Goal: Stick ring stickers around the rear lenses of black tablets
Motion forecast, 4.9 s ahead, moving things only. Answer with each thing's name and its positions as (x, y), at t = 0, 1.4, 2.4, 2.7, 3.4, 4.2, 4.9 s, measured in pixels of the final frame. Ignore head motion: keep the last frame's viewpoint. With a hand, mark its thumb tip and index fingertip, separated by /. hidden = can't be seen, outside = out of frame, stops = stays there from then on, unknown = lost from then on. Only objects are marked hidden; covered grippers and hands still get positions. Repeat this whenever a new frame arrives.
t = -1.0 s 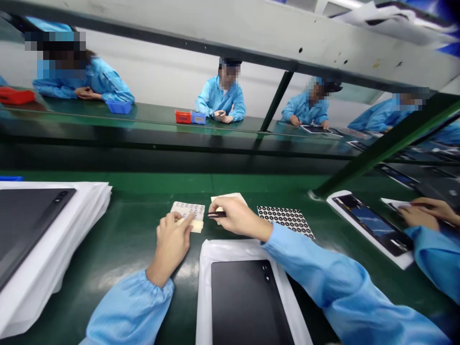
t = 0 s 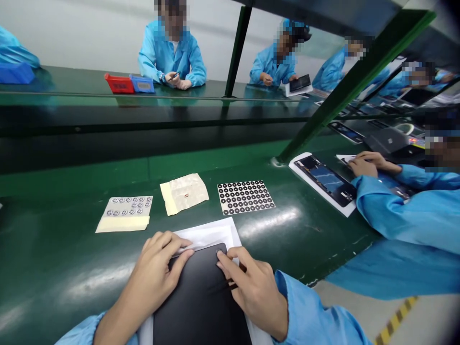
black tweezers: (233, 284) (241, 244) (247, 249) (255, 264) (227, 242) (228, 231) (228, 240)
black tablet on white sleeve: (201, 301) (201, 301) (201, 301) (208, 307) (178, 310) (182, 292) (182, 302)
left hand: (191, 251)/(193, 248) (185, 251)/(189, 250) (167, 250)/(163, 232) (144, 265)/(150, 272) (131, 271)/(150, 249) (146, 266)/(156, 240) (146, 274)/(159, 251)
right hand: (234, 266)/(219, 255) (220, 249)/(235, 257) (221, 263)/(235, 260) (231, 264)/(229, 243) (201, 244)/(206, 238) (205, 239)/(212, 242) (202, 256)/(200, 242)

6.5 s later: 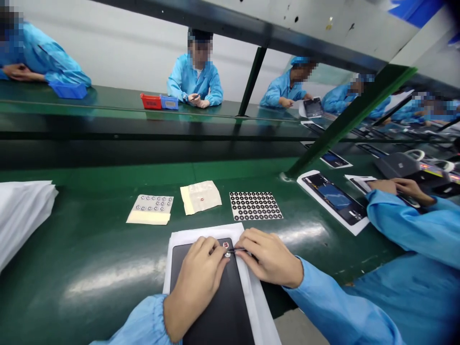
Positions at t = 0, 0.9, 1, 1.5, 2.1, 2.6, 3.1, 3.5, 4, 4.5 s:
black tweezers: (241, 251) (238, 256) (238, 256) (237, 253) (235, 252) (234, 248) (235, 245) (233, 245) (251, 240) (255, 241)
left hand: (223, 258)/(227, 254) (220, 260)/(225, 251) (220, 260)/(225, 251) (220, 260)/(225, 251) (220, 259)/(226, 250) (219, 254)/(226, 248) (222, 242)/(228, 245) (223, 244)/(229, 245) (223, 241)/(225, 243) (219, 240)/(223, 245)
right hand: (239, 251)/(237, 251) (239, 257)/(238, 255) (237, 256)/(237, 256) (238, 253)/(238, 253) (236, 252)/(238, 253) (236, 247)/(237, 246) (237, 244)/(236, 243) (240, 248)/(236, 247) (246, 245)/(237, 235) (244, 245)/(246, 243)

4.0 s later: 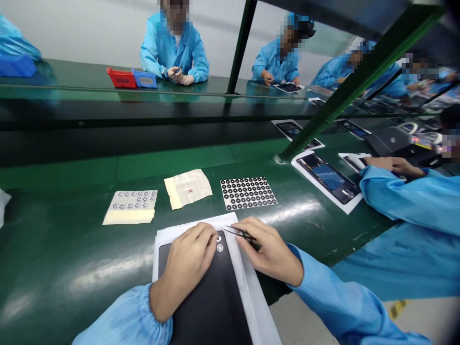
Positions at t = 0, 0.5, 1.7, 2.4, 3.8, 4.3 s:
black tweezers: (243, 234) (247, 235) (236, 231) (237, 230) (233, 226) (233, 226)
right hand: (238, 239)/(228, 230) (236, 241)/(238, 237) (223, 231)/(226, 238) (221, 232)/(225, 238) (220, 235)/(223, 238) (224, 235)/(224, 240)

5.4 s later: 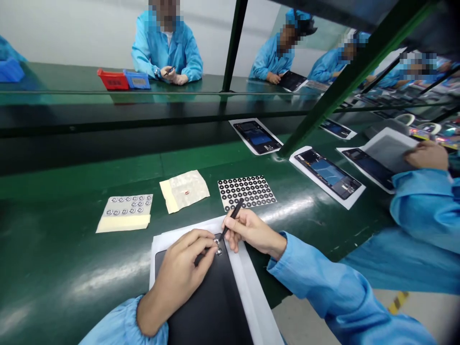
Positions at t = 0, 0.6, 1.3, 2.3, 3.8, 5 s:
black tweezers: (232, 218) (245, 206) (263, 197) (238, 215) (245, 198) (228, 284)
sheet of black ring stickers: (246, 192) (246, 192) (246, 192) (246, 192) (243, 188) (230, 183)
left hand: (212, 247)/(218, 250) (212, 260)/(219, 263) (178, 191)/(181, 196) (212, 199)/(213, 204) (246, 214)/(240, 216) (183, 246)/(189, 244)
right hand: (225, 219)/(225, 228) (236, 206)/(232, 214) (251, 197)/(246, 204) (243, 206)/(239, 208) (253, 196)/(248, 189) (222, 267)/(212, 256)

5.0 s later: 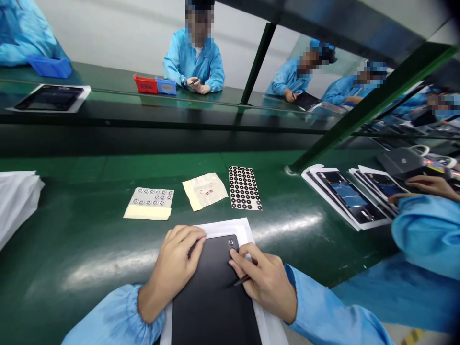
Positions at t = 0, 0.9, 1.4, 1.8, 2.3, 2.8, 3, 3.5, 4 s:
black tweezers: (242, 280) (158, 241) (170, 191) (258, 233) (249, 269) (235, 266) (236, 266) (245, 265) (262, 234)
lens sticker sheet with yellow edge: (149, 203) (140, 209) (146, 207) (138, 207) (125, 205) stops
left hand: (202, 239)/(207, 239) (149, 212)/(151, 208) (148, 215)/(147, 203) unknown
right hand: (236, 264)/(227, 252) (156, 230)/(154, 230) (164, 196)/(167, 204) (238, 235)/(242, 242) (243, 252)/(234, 242) (239, 252)/(231, 240) (238, 252)/(229, 240) (236, 250)/(229, 238) (240, 234)/(234, 237)

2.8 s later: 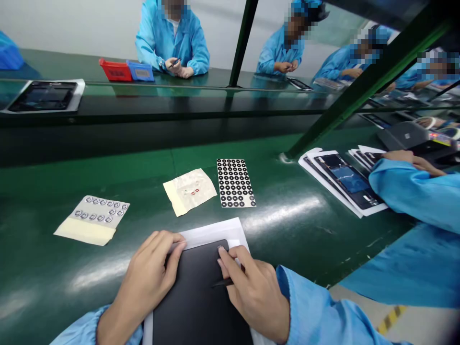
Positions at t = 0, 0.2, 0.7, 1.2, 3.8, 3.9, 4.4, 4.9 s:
black tweezers: (224, 283) (225, 282) (236, 279) (252, 242) (235, 255) (237, 256) (232, 253) (229, 247)
left hand: (183, 246)/(183, 247) (183, 246)/(183, 248) (183, 247)/(181, 251) (178, 247)/(180, 248) (65, 285)/(79, 259) (161, 285)/(175, 269) (209, 255)/(219, 255) (217, 255)/(221, 250)
right hand: (228, 265)/(218, 250) (227, 264)/(217, 250) (225, 261)/(217, 248) (227, 247)/(222, 246) (248, 253)/(239, 250) (249, 258)/(235, 252) (237, 259)/(236, 254) (236, 246)/(235, 246)

